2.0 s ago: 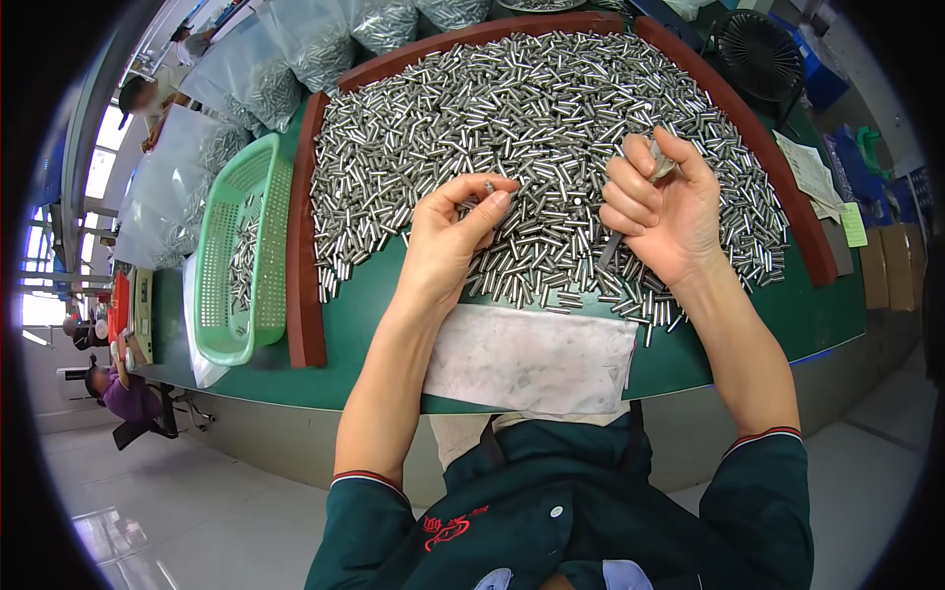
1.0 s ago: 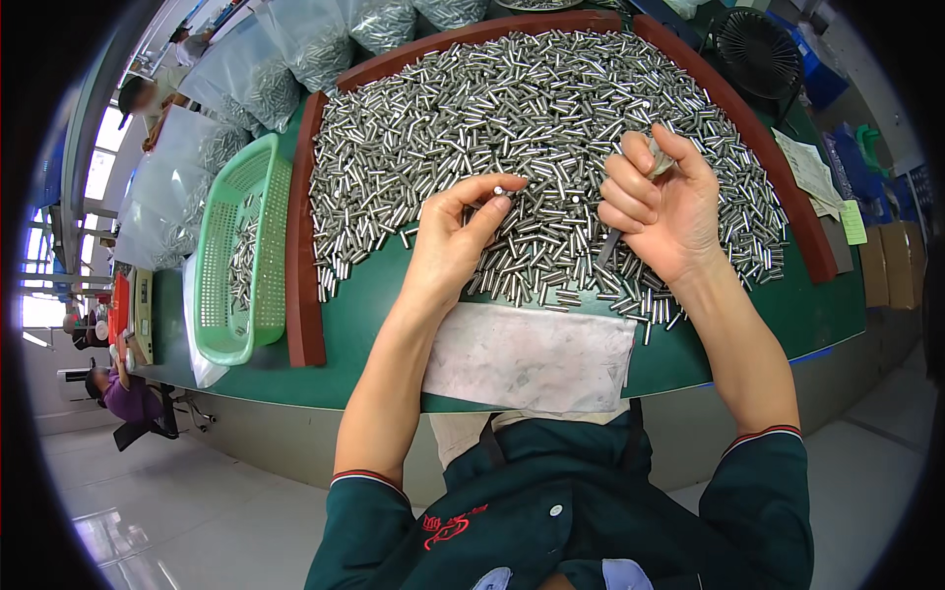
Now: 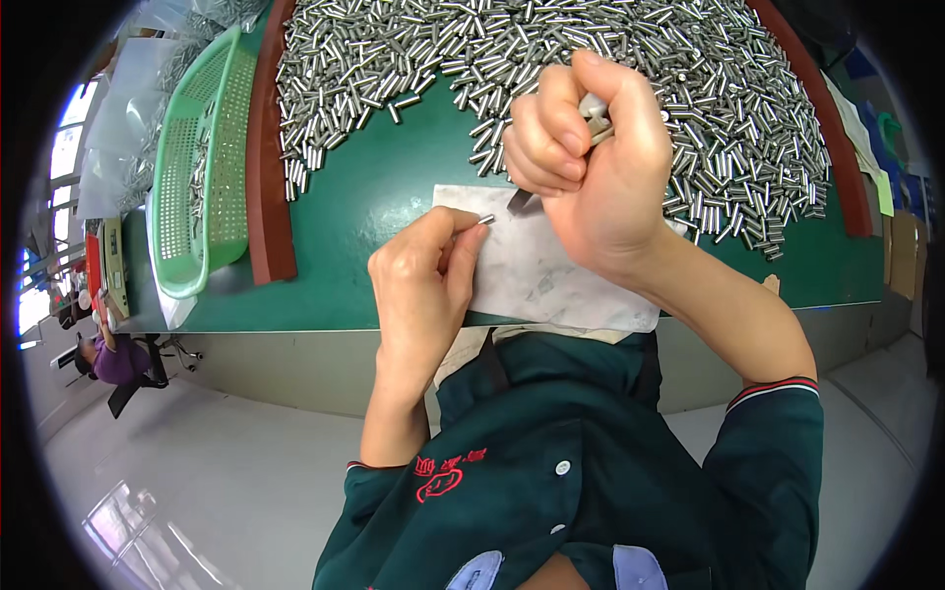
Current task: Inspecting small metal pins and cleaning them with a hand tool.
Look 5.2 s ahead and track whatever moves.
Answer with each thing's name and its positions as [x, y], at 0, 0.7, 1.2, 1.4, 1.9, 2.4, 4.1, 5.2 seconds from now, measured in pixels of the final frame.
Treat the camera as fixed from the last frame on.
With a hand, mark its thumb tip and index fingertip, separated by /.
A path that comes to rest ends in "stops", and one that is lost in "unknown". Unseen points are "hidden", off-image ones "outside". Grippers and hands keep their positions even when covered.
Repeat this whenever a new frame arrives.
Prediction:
metal scraper tool with wrapped handle: [521, 198] [506, 205] [505, 203] [504, 204] [501, 207] [498, 216] [679, 73] [673, 82]
small steel pin: hidden hidden hidden hidden hidden hidden [550, 92] [486, 60]
left hand: [474, 232]/[464, 231] [471, 231]/[460, 231] [473, 230]/[460, 233] [473, 230]/[460, 233] [472, 231]/[460, 234] [473, 228]/[462, 234] [537, 89]/[525, 83] [472, 56]/[500, 50]
right hand: [571, 61]/[581, 147] [555, 74]/[555, 150] [556, 72]/[555, 149] unknown

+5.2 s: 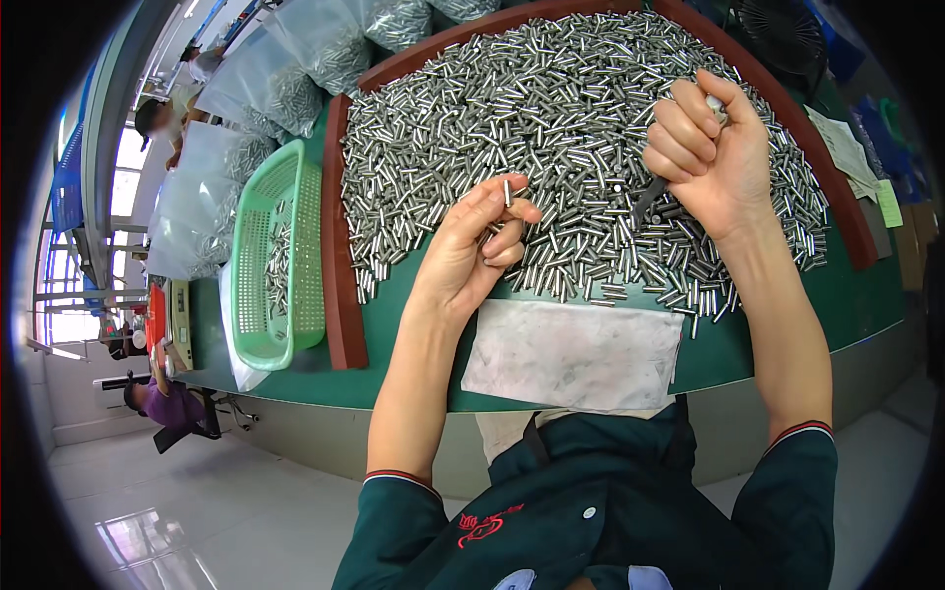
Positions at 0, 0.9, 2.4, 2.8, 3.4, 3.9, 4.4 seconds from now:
small steel pin: hidden hidden [519, 215] [516, 208] [478, 227] hidden hidden
left hand: [496, 193]/[519, 180] [238, 240]/[227, 239] [512, 218]/[513, 213] [506, 210]/[516, 205] [476, 188]/[497, 210] [511, 218]/[504, 222] [506, 208]/[523, 202]

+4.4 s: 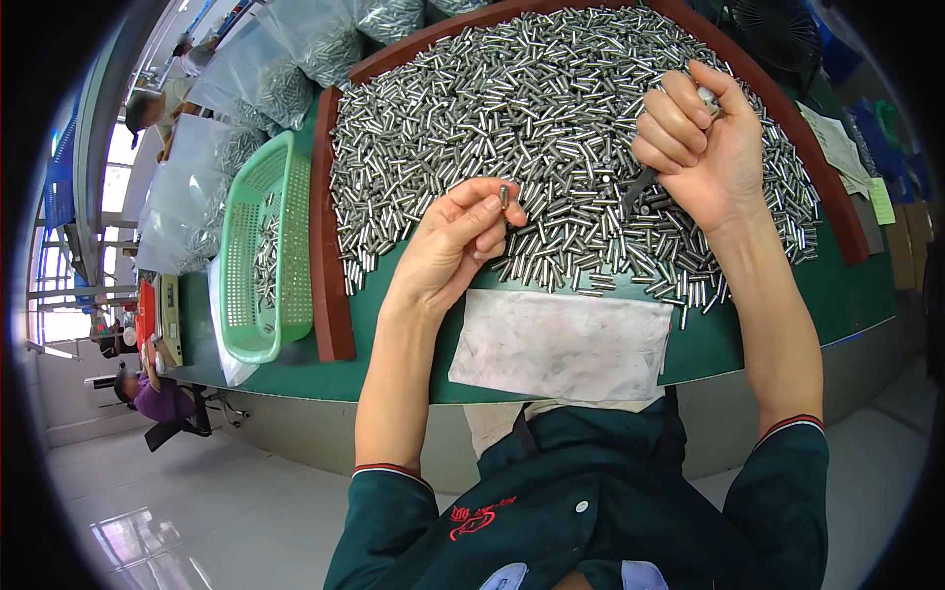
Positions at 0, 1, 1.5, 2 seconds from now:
left hand: [494, 198]/[510, 192] [520, 214]/[508, 211] [508, 201]/[512, 199] [503, 196]/[522, 187]

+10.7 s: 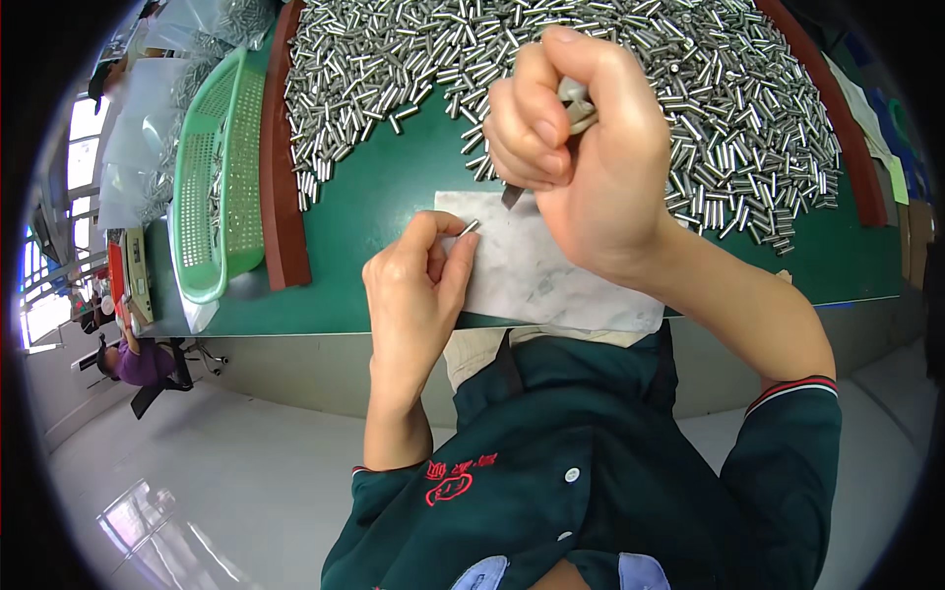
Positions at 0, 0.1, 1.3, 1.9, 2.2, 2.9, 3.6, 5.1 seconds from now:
metal scraper tool with wrapped handle: [514, 192] [499, 203] [481, 211] [473, 218] [524, 126] [675, 52] [657, 66] [648, 68]
right hand: [553, 37]/[559, 135] [528, 66]/[535, 144] [506, 88]/[514, 152] [482, 102]/[488, 179] outside/[606, 36] unknown

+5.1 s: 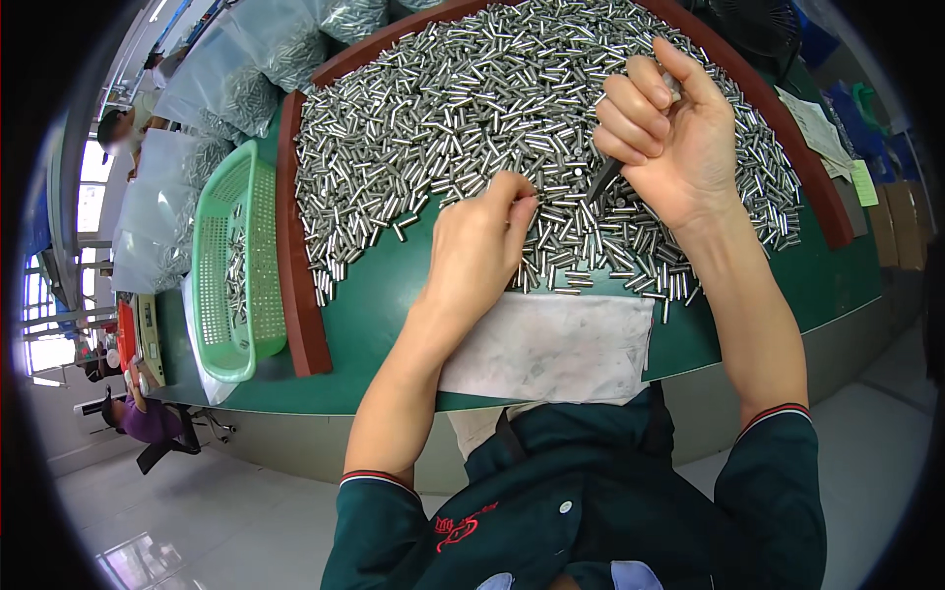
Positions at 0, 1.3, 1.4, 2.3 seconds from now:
left hand: [524, 204]/[519, 197] [452, 157]/[471, 181] [452, 157]/[469, 185] [213, 265]/[197, 267]

